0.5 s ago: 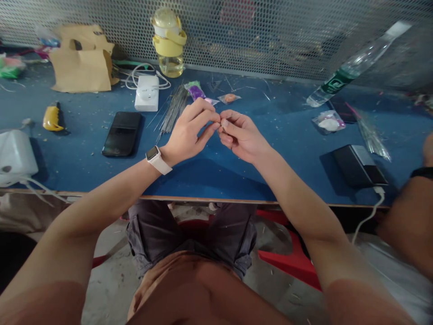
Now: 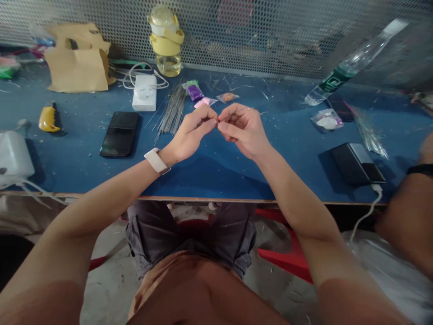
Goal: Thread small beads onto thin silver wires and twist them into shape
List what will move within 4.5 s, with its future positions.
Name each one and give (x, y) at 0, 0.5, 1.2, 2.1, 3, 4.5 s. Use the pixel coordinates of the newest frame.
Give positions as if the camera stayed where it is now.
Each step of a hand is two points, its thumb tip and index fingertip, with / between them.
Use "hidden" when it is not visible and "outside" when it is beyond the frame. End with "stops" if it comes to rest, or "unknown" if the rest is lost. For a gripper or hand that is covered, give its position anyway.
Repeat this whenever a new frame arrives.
thin silver wire loop: (219, 120) (217, 124) (220, 122) (217, 120) (216, 122) (218, 129)
left hand: (222, 116)/(214, 128) (219, 124)/(212, 132) (218, 126)/(212, 124) (219, 121)/(213, 117) (210, 122)/(213, 125) (213, 132)/(214, 136)
right hand: (215, 123)/(225, 115) (211, 134)/(223, 123) (219, 123)/(220, 123) (215, 125)/(219, 121) (209, 130)/(217, 123) (215, 136)/(218, 133)

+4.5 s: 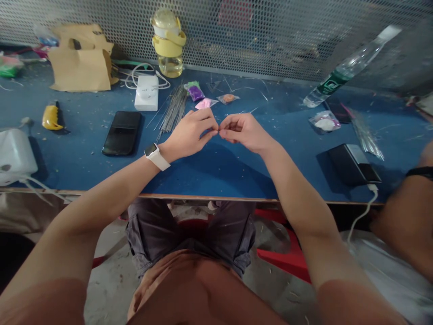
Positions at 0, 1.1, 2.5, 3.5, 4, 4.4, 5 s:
thin silver wire loop: (219, 129) (214, 120) (219, 122) (218, 125) (218, 129) (217, 133) (217, 133)
left hand: (214, 132)/(215, 135) (210, 120)/(210, 123) (210, 122)/(214, 123) (212, 125)/(212, 128) (213, 128)/(213, 132) (210, 132)/(212, 136) (212, 132)/(210, 135)
right hand: (216, 135)/(219, 133) (215, 121)/(215, 126) (216, 122)/(218, 129) (215, 126)/(219, 132) (213, 134)/(219, 134) (213, 137)/(217, 138) (212, 138)/(218, 137)

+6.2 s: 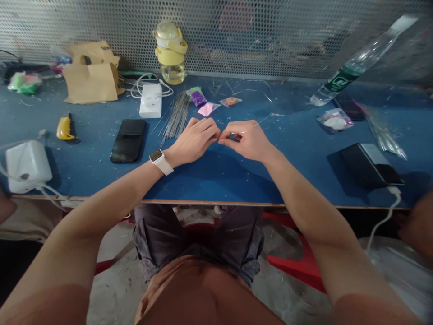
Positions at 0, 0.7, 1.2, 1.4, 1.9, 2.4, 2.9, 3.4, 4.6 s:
thin silver wire loop: (220, 137) (223, 124) (221, 123) (221, 122) (221, 126) (219, 129) (219, 131) (220, 128) (224, 123)
left hand: (216, 136)/(216, 140) (220, 126)/(214, 132) (223, 131)/(208, 134) (221, 125)/(212, 132) (223, 126)/(217, 127) (215, 131)/(214, 134) (214, 132)/(214, 136) (215, 134)/(216, 133) (222, 126)/(226, 130)
right hand: (216, 141)/(220, 144) (220, 125)/(225, 129) (221, 124)/(220, 128) (221, 124)/(220, 127) (217, 128)/(220, 132) (215, 131)/(219, 134) (217, 133)/(219, 136) (216, 131)/(220, 136) (216, 147)/(222, 152)

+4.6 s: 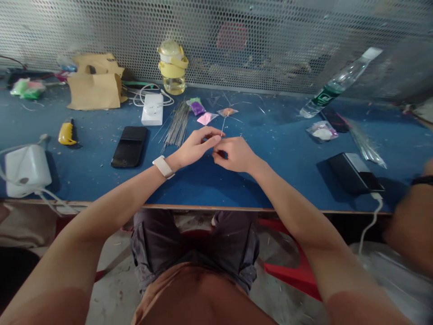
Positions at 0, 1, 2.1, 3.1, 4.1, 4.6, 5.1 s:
thin silver wire loop: (222, 132) (209, 108) (215, 111) (215, 113) (209, 113) (210, 114) (226, 92)
left hand: (221, 135)/(224, 138) (200, 104)/(200, 121) (204, 109)/(207, 119) (209, 109)/(194, 131) (204, 107)/(199, 116) (202, 113)/(202, 116) (215, 127)/(218, 119)
right hand: (214, 154)/(220, 159) (219, 96)/(217, 125) (223, 103)/(221, 120) (222, 105)/(222, 125) (212, 112)/(213, 128) (211, 113)/(214, 127) (235, 98)/(230, 109)

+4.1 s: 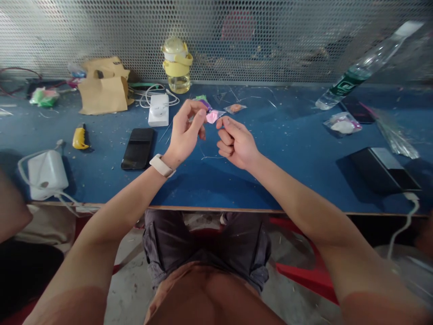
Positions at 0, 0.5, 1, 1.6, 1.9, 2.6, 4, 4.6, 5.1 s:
thin silver wire loop: (216, 112) (217, 113) (234, 88) (316, 54) (282, 82) (286, 60) (250, 109) (220, 134) (222, 125)
left hand: (211, 106)/(206, 116) (209, 113)/(208, 116) (222, 127)/(226, 118) (334, 147)/(308, 153) (328, 160)/(299, 152) (315, 159)/(292, 155) (216, 139)/(218, 141) (212, 114)/(221, 120) (214, 117)/(216, 120)
right hand: (219, 110)/(221, 127) (218, 112)/(222, 126) (244, 94)/(238, 106) (330, 61)/(315, 68) (332, 53)/(296, 72) (308, 68)/(282, 75) (258, 103)/(257, 109) (220, 123)/(221, 133) (229, 115)/(223, 124)

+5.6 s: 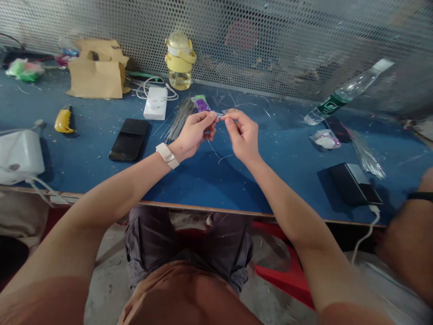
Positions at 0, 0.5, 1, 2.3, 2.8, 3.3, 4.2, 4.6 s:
thin silver wire loop: (221, 126) (219, 126) (223, 118) (239, 117) (241, 121) (240, 122) (237, 124) (237, 120)
left hand: (215, 113)/(215, 123) (215, 112)/(214, 122) (223, 123)/(225, 136) (227, 137)/(224, 149) (222, 138)/(214, 150) (224, 139)/(212, 150) (224, 144)/(211, 153) (224, 137)/(214, 149)
right hand: (226, 117)/(220, 123) (226, 116)/(220, 123) (240, 107)/(234, 117) (268, 93)/(267, 119) (262, 86)/(257, 103) (259, 99)/(264, 100) (249, 101)/(258, 108) (256, 96)/(259, 102)

